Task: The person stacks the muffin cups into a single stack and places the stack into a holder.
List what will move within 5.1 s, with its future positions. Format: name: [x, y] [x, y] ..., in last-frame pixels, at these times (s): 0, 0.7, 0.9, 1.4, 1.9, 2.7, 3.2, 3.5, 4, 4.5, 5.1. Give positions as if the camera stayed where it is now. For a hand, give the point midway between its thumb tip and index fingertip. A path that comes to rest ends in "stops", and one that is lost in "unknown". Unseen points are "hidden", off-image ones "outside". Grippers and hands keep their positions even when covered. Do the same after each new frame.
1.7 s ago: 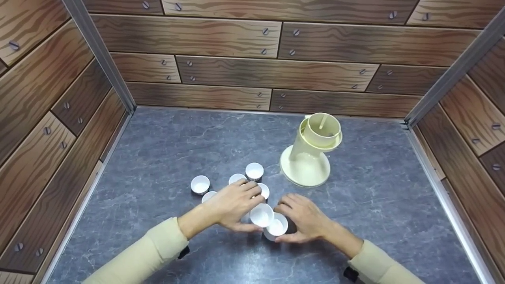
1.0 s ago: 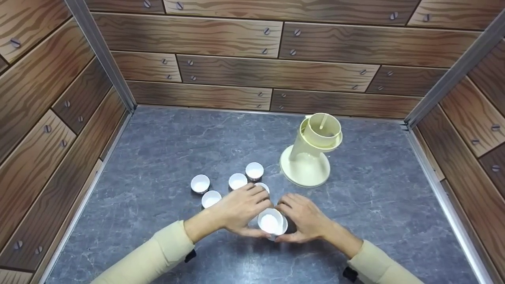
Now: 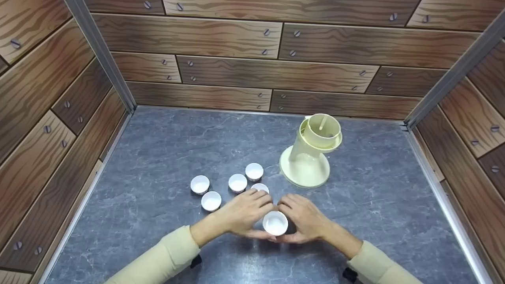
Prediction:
left hand: [282, 224] [283, 224] [282, 225] [282, 226] [280, 226] [278, 225] [265, 219] [256, 214] [241, 208] [228, 206] [225, 203]

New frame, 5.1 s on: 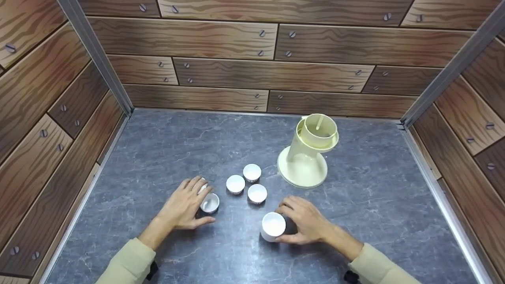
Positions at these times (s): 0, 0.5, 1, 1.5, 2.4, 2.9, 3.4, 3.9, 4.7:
white paper muffin cup: [209, 204] [209, 204] [209, 204] [209, 203] [210, 206] [215, 207] [223, 209] [231, 212] [245, 213]
left hand: [223, 205] [221, 205] [220, 205] [219, 206] [220, 208] [225, 209] [232, 211] [239, 213] [253, 214]

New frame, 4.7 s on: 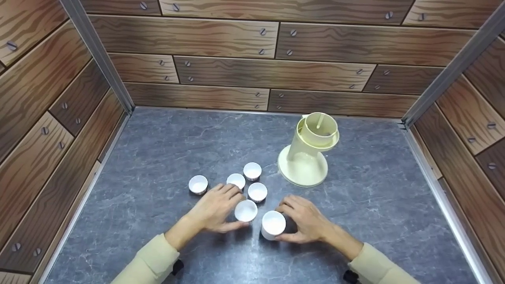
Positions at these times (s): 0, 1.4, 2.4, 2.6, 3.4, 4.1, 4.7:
white paper muffin cup: [245, 211] [261, 216] [270, 220] [271, 221] stops
left hand: [253, 213] [270, 218] [279, 222] stops

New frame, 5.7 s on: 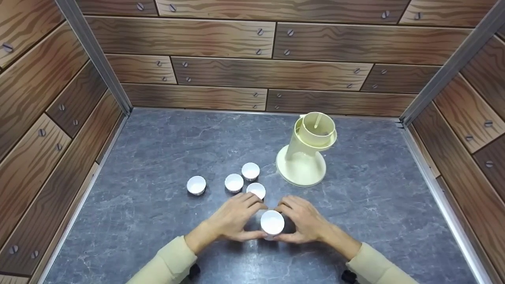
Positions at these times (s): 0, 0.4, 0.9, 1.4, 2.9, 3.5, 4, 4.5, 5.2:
left hand: [274, 222] [267, 218] [255, 214] [249, 207] [247, 188] [247, 186] [245, 185] [242, 186] [240, 191]

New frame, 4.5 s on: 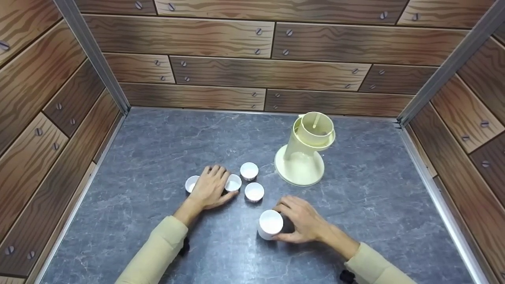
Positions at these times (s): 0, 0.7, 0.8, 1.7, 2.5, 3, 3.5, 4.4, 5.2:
white paper muffin cup: [232, 183] [230, 188] [230, 189] [237, 195] [249, 204] [256, 208] [264, 213] [270, 219] [271, 220]
left hand: [241, 186] [238, 191] [239, 192] [245, 197] [258, 206] [265, 210] [273, 215] [278, 221] [279, 222]

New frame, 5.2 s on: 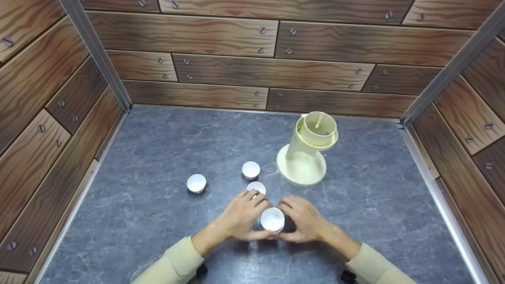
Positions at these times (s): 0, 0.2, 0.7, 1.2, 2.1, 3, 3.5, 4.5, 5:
left hand: [280, 222] [280, 222] [281, 222] [280, 223] [262, 207] [263, 195] stops

